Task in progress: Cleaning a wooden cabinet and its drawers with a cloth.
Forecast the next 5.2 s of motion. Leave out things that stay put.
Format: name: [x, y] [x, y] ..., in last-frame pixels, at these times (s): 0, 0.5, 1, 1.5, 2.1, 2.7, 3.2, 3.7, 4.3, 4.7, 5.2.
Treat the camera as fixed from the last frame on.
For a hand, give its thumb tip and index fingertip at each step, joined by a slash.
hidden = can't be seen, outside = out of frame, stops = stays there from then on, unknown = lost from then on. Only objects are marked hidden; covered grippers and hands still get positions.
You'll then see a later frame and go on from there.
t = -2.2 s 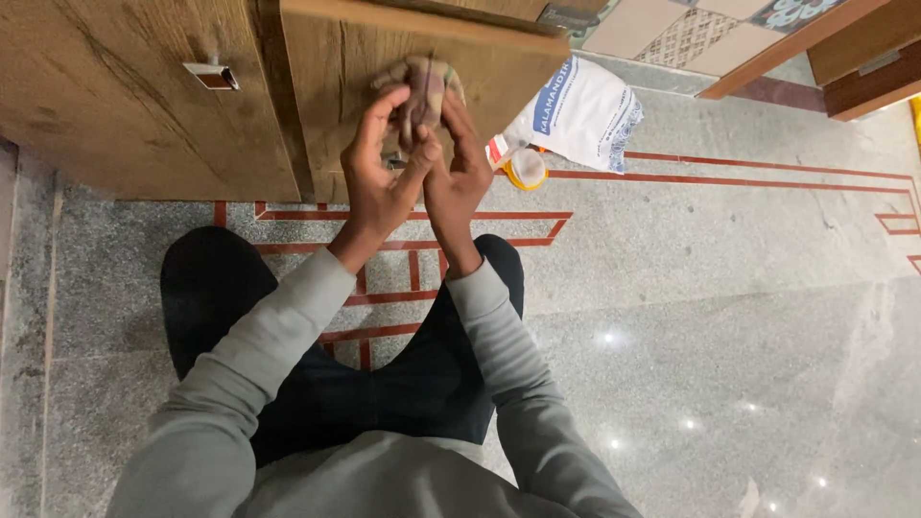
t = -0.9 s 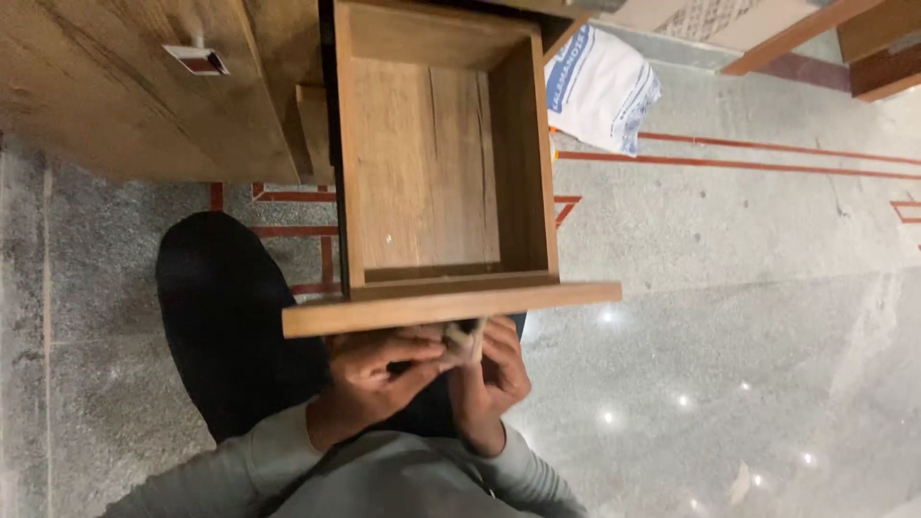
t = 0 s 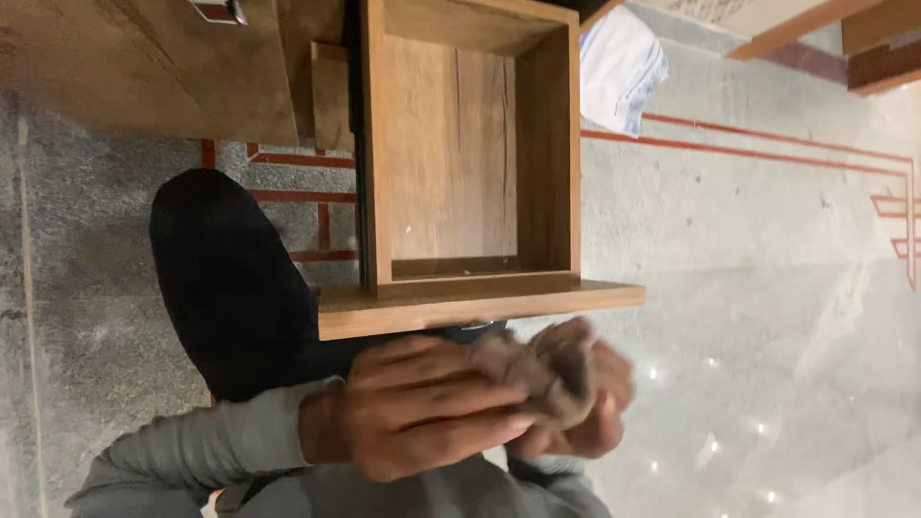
checked cleaning cloth: [544, 374] [410, 298] [518, 224] [480, 191] [446, 190] [450, 177] [446, 223] [465, 111] [454, 204] [459, 240] [485, 168]
left hand: [498, 448]/[519, 427] [399, 342]/[355, 290] [457, 266]/[470, 224] [479, 188]/[497, 114] [393, 176]/[376, 154] [419, 188]/[383, 172] [392, 190]/[382, 193] [424, 146]/[401, 61] [406, 164]/[398, 151] [415, 254]/[431, 230] [450, 174]/[440, 161]
right hand: [541, 447]/[596, 382] [427, 345]/[447, 298] [562, 297]/[573, 239] [502, 176]/[497, 141] [477, 195]/[458, 137] [469, 163]/[452, 120] [472, 232]/[458, 196] [442, 170]/[431, 111] [467, 179]/[478, 163] [466, 246]/[454, 220] [493, 169]/[524, 147]

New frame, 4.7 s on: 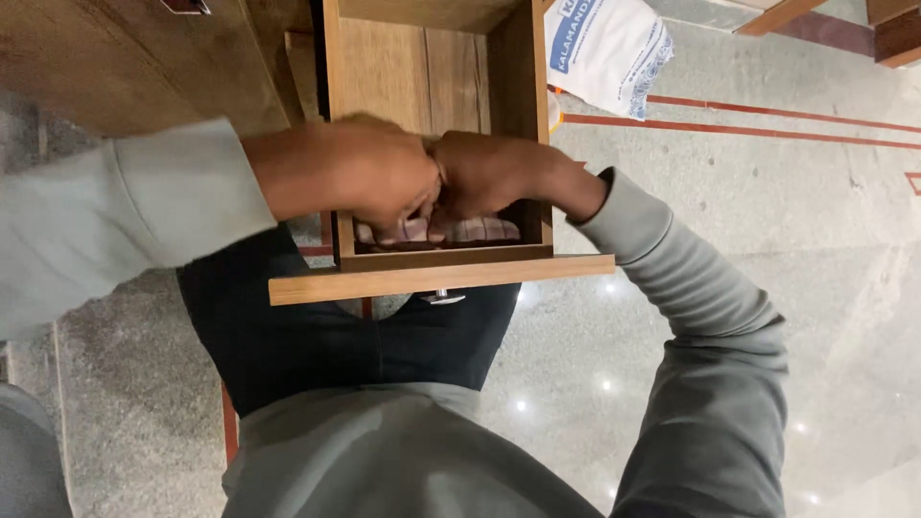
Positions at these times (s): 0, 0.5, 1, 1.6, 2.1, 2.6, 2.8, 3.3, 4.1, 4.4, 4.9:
checked cleaning cloth: [432, 227] [457, 156] [465, 50] [443, 67] [473, 87] [510, 16] [512, 49] [532, 53] outside outside [335, 10]
left hand: [387, 241]/[405, 219] [421, 164]/[412, 152] [417, 73]/[417, 64] [402, 58]/[407, 49] [412, 73]/[415, 76] outside [457, 38]/[467, 40] [521, 32]/outside outside outside [304, 70]/[308, 76]
right hand: [438, 233]/[427, 208] [465, 158]/[494, 135] [491, 48]/[498, 38] [444, 85]/[468, 72] [499, 88]/[485, 70] [518, 8]/outside [537, 76]/[526, 72] [552, 54]/[532, 22] [477, 22]/outside [415, 10]/outside [378, 64]/[326, 18]

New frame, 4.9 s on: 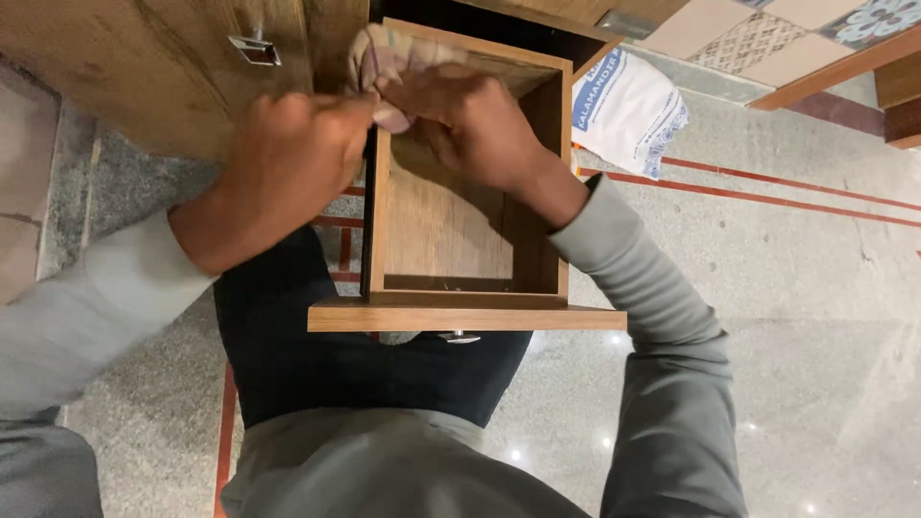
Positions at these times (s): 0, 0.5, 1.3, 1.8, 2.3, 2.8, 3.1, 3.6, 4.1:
checked cleaning cloth: [391, 69] [433, 76] [425, 219] [412, 69] [410, 163] [386, 119] [391, 252] [397, 193] [461, 138]
left hand: [357, 116]/[359, 121] [400, 96]/[403, 85] [403, 205]/[409, 200] [402, 57]/[405, 49] [387, 165]/[395, 147] [356, 138]/[357, 133] [349, 253]/[351, 251] [364, 191]/[362, 184] [409, 176]/[402, 176]
right hand: [423, 116]/[384, 76] [458, 88]/[451, 73] [432, 235]/[407, 220] [409, 106]/[411, 63] [427, 200]/[403, 184] [413, 128]/[379, 104] [411, 257]/[371, 260] [425, 229]/[419, 222] [495, 150]/[480, 125]

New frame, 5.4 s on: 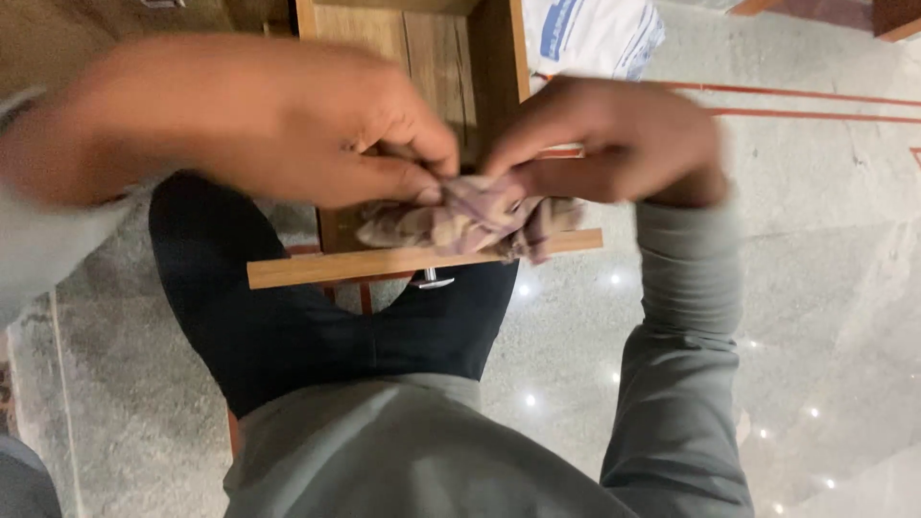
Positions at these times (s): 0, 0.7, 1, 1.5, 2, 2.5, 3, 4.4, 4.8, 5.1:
checked cleaning cloth: [472, 216] [399, 255] [483, 244] [481, 46] [451, 118] [443, 62] outside [396, 99] [420, 213] [407, 184]
wooden drawer with tall front: [420, 129] [420, 129] [420, 132] [387, 26] [402, 31] [400, 10] outside [389, 11] stops
wooden drawer with metal handle: hidden hidden hidden hidden hidden hidden [367, 74] [377, 90] [389, 131] [390, 135]
left hand: [429, 208]/[421, 215] [300, 308]/[309, 264] [436, 279]/[435, 259] [410, 124]/[393, 129] [389, 145]/[383, 148] [390, 107]/[398, 71] [383, 34]/outside [368, 111]/[365, 90] [378, 230]/[380, 218] [380, 232]/[379, 220]
right hand: [524, 184]/[488, 186] [420, 299]/[404, 281] [504, 281]/[508, 266] [473, 121]/[481, 117] [434, 139]/[439, 134] [407, 92]/[412, 65] [406, 32]/outside [386, 108]/[381, 97] [402, 230]/[397, 219] [402, 236]/[395, 220]

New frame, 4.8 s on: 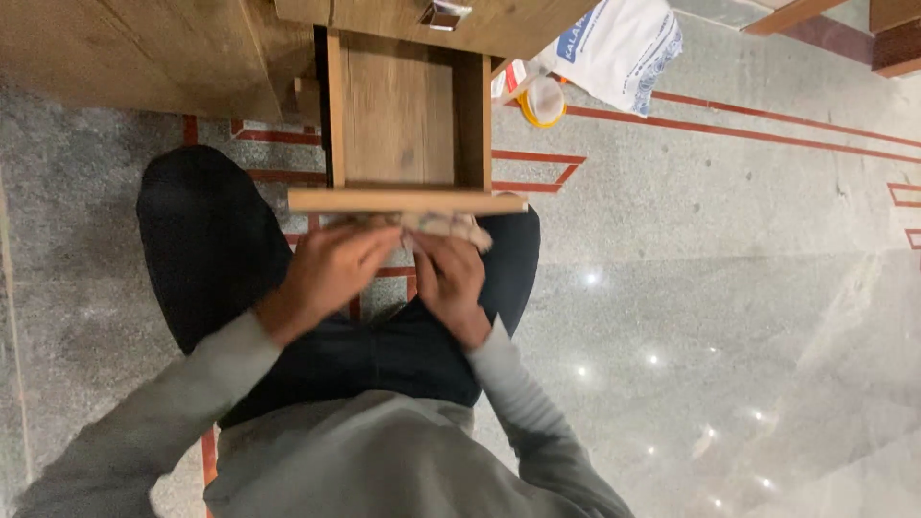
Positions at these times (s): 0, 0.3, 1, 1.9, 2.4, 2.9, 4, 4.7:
checked cleaning cloth: [439, 230] [435, 207] [375, 215] [438, 260] [465, 187] [457, 183] [411, 103] [409, 127]
wooden drawer with metal handle: [409, 129] [414, 139] [412, 147] [413, 166] stops
left hand: [392, 245]/[395, 232] [403, 259]/[404, 246] [344, 256]/[342, 245] [412, 296]/[413, 282] [466, 181]/[459, 156] [426, 230]/[420, 222] [395, 156]/[404, 108] [385, 170]/[398, 125]
right hand: [417, 246]/[415, 235] [421, 258]/[417, 243] [380, 259]/[370, 239] [443, 296]/[433, 282] [499, 181]/[486, 158] [466, 226]/[457, 211] [414, 150]/[423, 98] [407, 178]/[416, 123]

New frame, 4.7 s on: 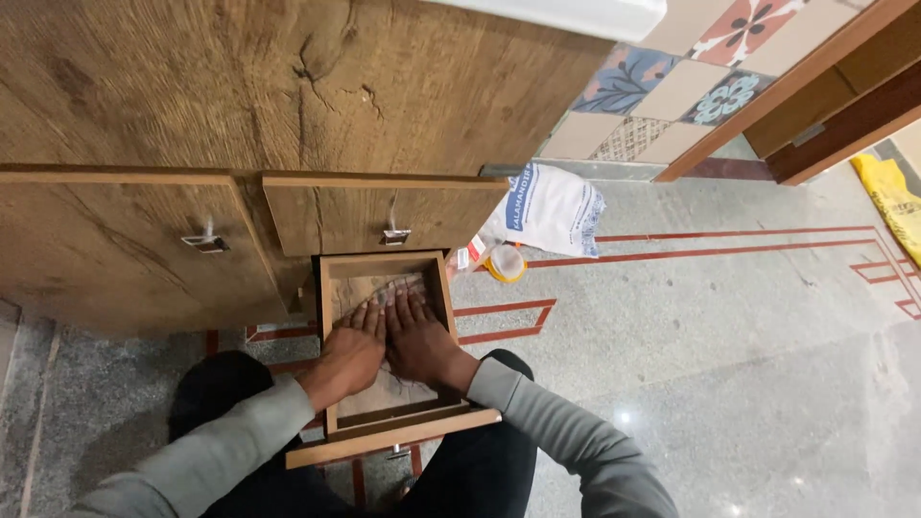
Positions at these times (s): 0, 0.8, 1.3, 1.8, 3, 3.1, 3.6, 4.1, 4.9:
checked cleaning cloth: [386, 309] [384, 346] [367, 299] [378, 362] [397, 281] [395, 282] [409, 392] [361, 312] [428, 400]
left hand: [370, 347]/[377, 310] [369, 352]/[367, 330] [360, 354]/[358, 337] [374, 354]/[369, 361] [397, 334]/[396, 306] [392, 332]/[389, 316] [401, 403]/[396, 407] [333, 345]/[335, 331] [385, 409]/[389, 410]
right hand: [389, 350]/[390, 305] [391, 344]/[378, 307] [377, 322]/[364, 286] [380, 344]/[373, 317] [407, 324]/[408, 295] [406, 320]/[410, 297] [423, 391]/[421, 377] [369, 328]/[358, 316] [417, 405]/[405, 390]

